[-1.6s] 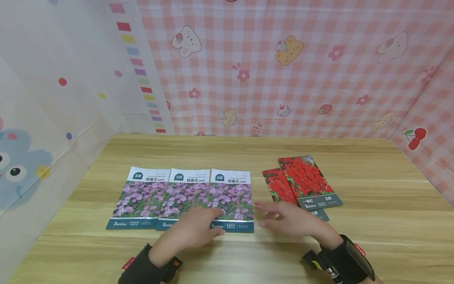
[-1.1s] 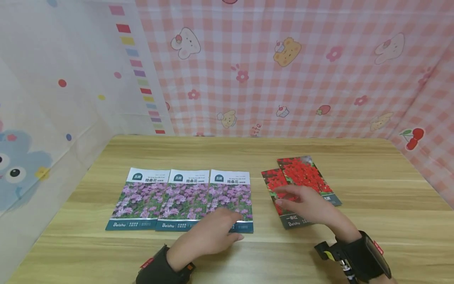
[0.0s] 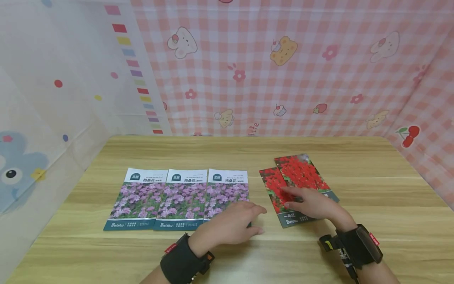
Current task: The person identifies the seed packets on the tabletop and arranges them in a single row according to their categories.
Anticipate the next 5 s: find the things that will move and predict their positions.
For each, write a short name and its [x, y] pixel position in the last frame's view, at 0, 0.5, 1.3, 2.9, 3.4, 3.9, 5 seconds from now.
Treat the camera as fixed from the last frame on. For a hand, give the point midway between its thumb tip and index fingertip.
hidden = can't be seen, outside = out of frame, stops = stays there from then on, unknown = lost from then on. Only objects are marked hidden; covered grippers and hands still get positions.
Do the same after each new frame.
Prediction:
red flower seed packet: [306, 180] [321, 180] [332, 180] hidden hidden [342, 174] [281, 169]
red flower seed packet: [288, 195] [303, 192] [317, 192] [320, 190] stops
left hand: [263, 217] [259, 215] [259, 210] [279, 200] [277, 198] [275, 197] [260, 185]
right hand: [278, 194] [291, 190] [325, 177] unknown

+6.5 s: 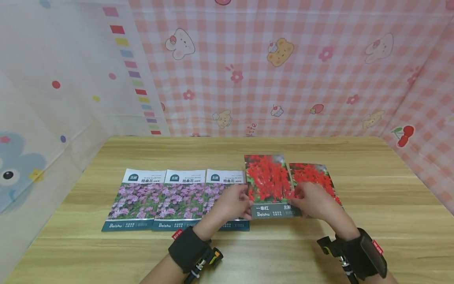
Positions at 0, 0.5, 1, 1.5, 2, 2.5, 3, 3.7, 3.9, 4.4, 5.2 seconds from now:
red flower seed packet: [270, 186] [272, 196] stops
left hand: [248, 191] [249, 197] [252, 198] [254, 201] [258, 211] [256, 216] [256, 216] [269, 215] [279, 220] [296, 232] [297, 228]
right hand: [287, 197] [285, 203] [288, 203] [288, 202] [286, 201] [284, 202] [287, 198] [313, 189] [318, 188] [320, 192] [315, 201]

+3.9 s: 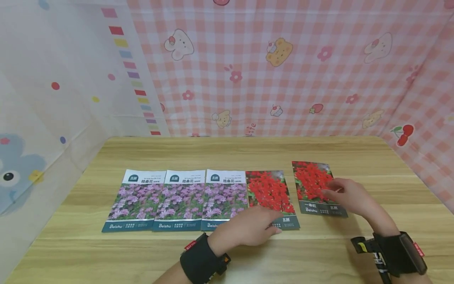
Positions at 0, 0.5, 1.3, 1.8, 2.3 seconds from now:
red flower seed packet: [319, 188] [318, 187] [314, 192] [311, 197] [311, 198]
left hand: [279, 220] [296, 232] [297, 228] [300, 231] [300, 232]
right hand: [318, 188] [320, 192] [314, 201] [314, 205] [314, 205]

